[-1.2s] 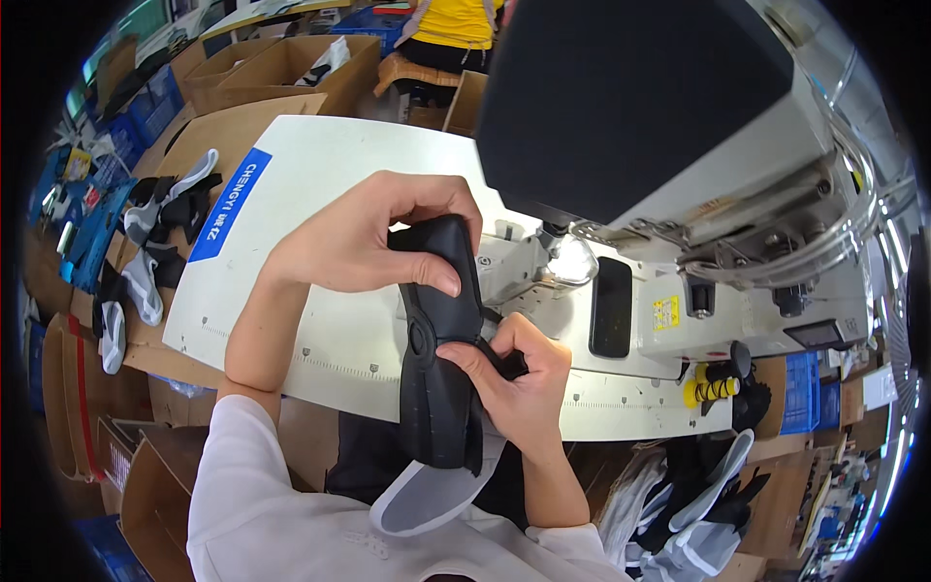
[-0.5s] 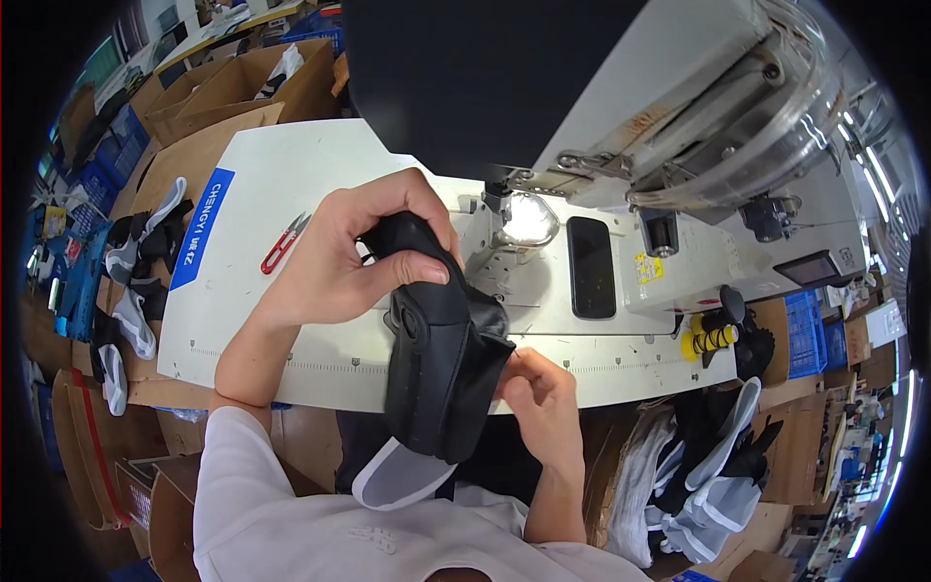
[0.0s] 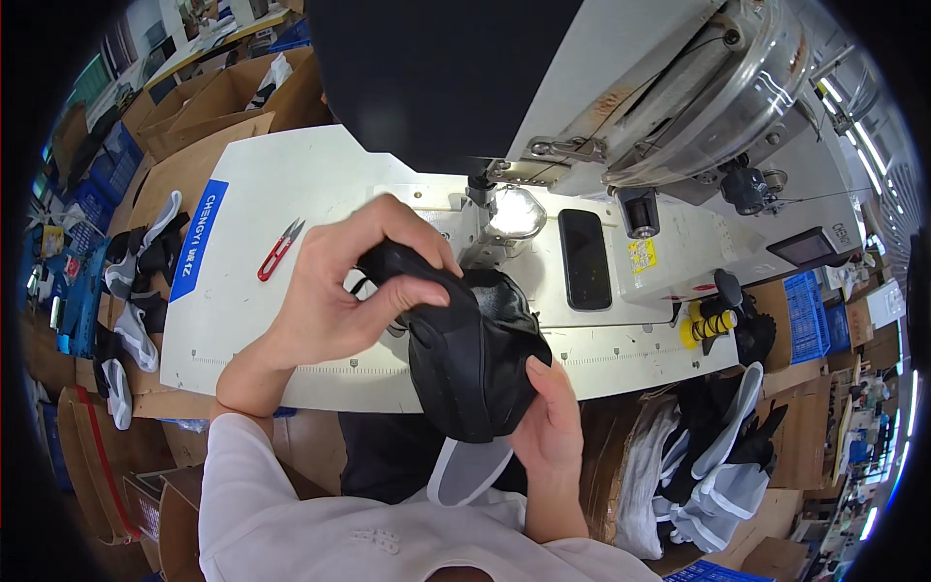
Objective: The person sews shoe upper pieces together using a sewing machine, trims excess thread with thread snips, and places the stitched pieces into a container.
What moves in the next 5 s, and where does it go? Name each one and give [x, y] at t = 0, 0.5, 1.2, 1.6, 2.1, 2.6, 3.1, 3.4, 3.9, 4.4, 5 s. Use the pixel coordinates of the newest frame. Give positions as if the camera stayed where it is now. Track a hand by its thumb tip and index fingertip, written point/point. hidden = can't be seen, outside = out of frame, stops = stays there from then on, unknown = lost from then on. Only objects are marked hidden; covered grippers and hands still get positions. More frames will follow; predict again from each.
black shoe upper with grey-white lining: [463, 356] [441, 367] [431, 376] [464, 340] [453, 339] [437, 332] [440, 327] [445, 323] [484, 328] [458, 327] [470, 324]
red thread snips: [279, 250] [279, 250] [279, 250] [279, 250] [279, 250] [279, 250] [279, 250] [279, 250] [279, 250] [363, 359] [402, 293]
left hand: [452, 304]/[422, 263] [430, 310]/[401, 252] [445, 284]/[422, 236] [460, 186]/[449, 193] [454, 180]/[457, 170] [463, 179]/[465, 165] [447, 168]/[455, 161] [442, 164]/[451, 156] [309, 223]/[303, 209] [372, 362]/[361, 349] [410, 289]/[396, 280]
right hand: [524, 360]/[498, 323] [491, 358]/[446, 334] [443, 345]/[462, 329] [482, 260]/[486, 263] [490, 246]/[491, 254] [486, 244]/[486, 255] [488, 239]/[493, 256] [500, 272]/[504, 270] [455, 367]/[448, 357] [432, 376]/[431, 369] [436, 378]/[434, 371]

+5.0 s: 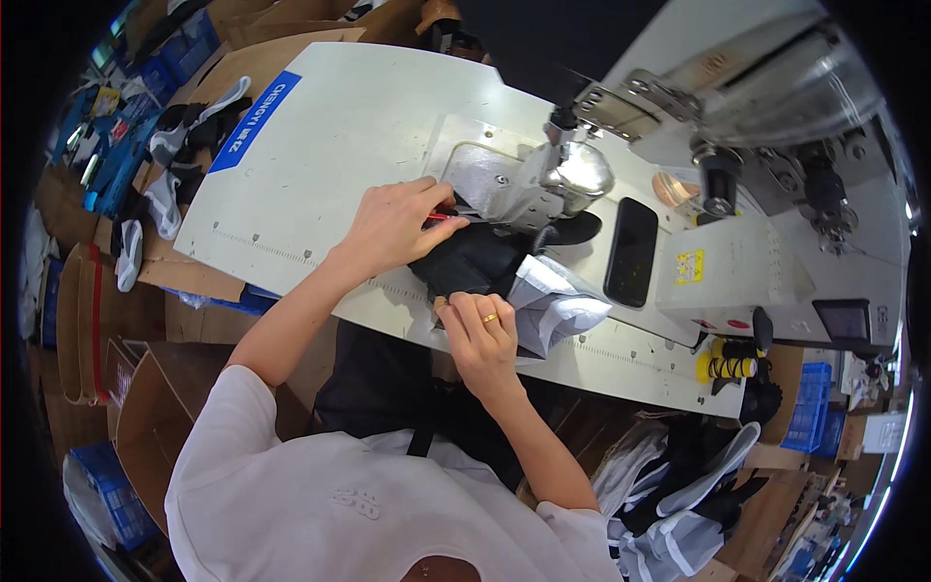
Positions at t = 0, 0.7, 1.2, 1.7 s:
black shoe upper with grey-white lining: [502, 272] [735, 549] hidden hidden
red thread snips: [445, 217] [349, 161] stops
left hand: [453, 218]/[442, 205] [364, 169]/[360, 134] [376, 189]/[367, 152] [233, 139]/[232, 142]
right hand: [450, 315]/[450, 306] [771, 558]/[783, 557] [697, 496]/[727, 500] [755, 455]/[764, 456]

